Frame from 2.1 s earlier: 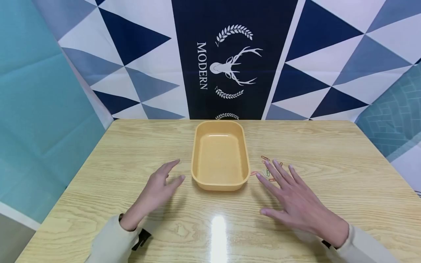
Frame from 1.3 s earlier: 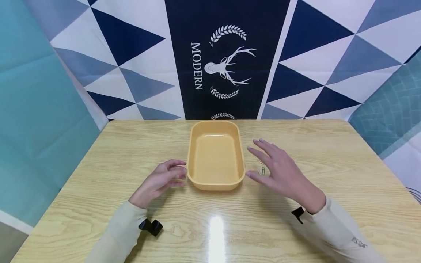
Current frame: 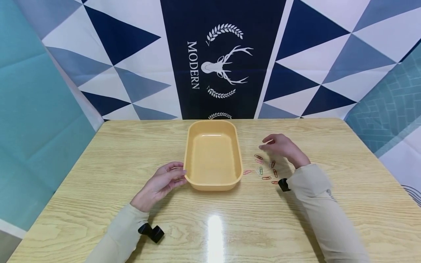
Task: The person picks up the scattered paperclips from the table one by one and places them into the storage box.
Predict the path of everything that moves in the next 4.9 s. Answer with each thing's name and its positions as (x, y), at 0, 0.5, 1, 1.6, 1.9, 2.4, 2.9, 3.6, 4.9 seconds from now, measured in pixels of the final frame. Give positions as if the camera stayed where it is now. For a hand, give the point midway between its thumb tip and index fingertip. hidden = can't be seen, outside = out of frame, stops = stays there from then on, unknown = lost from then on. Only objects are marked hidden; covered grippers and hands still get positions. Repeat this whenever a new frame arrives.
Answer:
red paperclip: (259, 157) (259, 157) (259, 156) (262, 154) (263, 153) (264, 151) (266, 144) (265, 139) (222, 147)
right hand: (268, 144) (268, 153) (268, 155) unknown

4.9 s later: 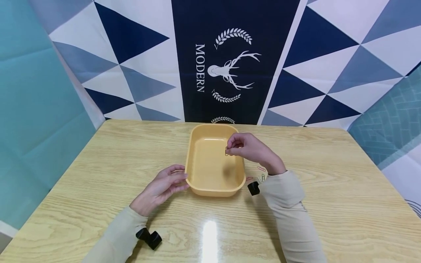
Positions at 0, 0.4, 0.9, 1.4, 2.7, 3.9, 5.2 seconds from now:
red paperclip: (226, 151) (223, 157) (221, 169) stops
right hand: (234, 151) (231, 157) (230, 156) (229, 155) (262, 139) (288, 158) (287, 180)

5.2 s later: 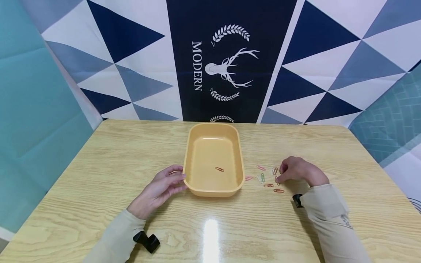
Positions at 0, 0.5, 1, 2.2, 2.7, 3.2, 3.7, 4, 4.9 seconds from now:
red paperclip: (277, 180) (282, 181) (281, 180) (283, 177) (284, 174) (285, 168) (284, 155) (277, 150) (244, 147)
right hand: (286, 179) (289, 181) (290, 183) (291, 178) (291, 175) (291, 167) (290, 154) (285, 150) (251, 145)

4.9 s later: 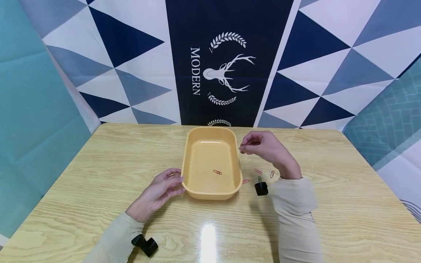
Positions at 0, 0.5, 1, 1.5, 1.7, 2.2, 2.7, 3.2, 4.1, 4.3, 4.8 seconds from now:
red paperclip: (241, 149) (225, 151) (219, 156) (216, 157) (207, 185) stops
right hand: (248, 147) (232, 150) (226, 154) (222, 155) (221, 155) (222, 154) (221, 155) (217, 158) (253, 158) (261, 163) (276, 168)

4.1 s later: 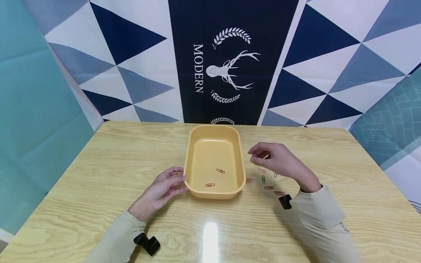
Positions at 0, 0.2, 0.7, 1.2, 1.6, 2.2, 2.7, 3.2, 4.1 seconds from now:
red paperclip: (280, 193) (280, 193) (280, 193) (280, 193) (280, 193) (280, 191) (281, 189) (283, 188) (286, 186)
right hand: (257, 158) (266, 162) (280, 168) (286, 179) (287, 186) (287, 189) (288, 190) (290, 190) (292, 187)

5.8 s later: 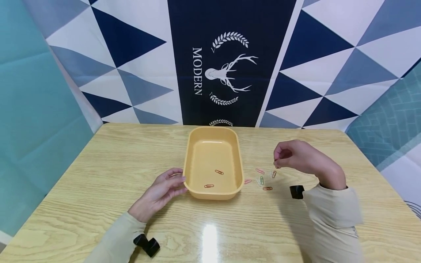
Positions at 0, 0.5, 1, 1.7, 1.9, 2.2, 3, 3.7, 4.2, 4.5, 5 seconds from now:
red paperclip: (275, 163) (250, 155) (228, 156) (218, 162) (218, 164) (218, 164) (209, 183) stops
right hand: (281, 164) (257, 153) (235, 153) (224, 160) (224, 161) (224, 160) (224, 161) (230, 147) (260, 140) (276, 144) (283, 150)

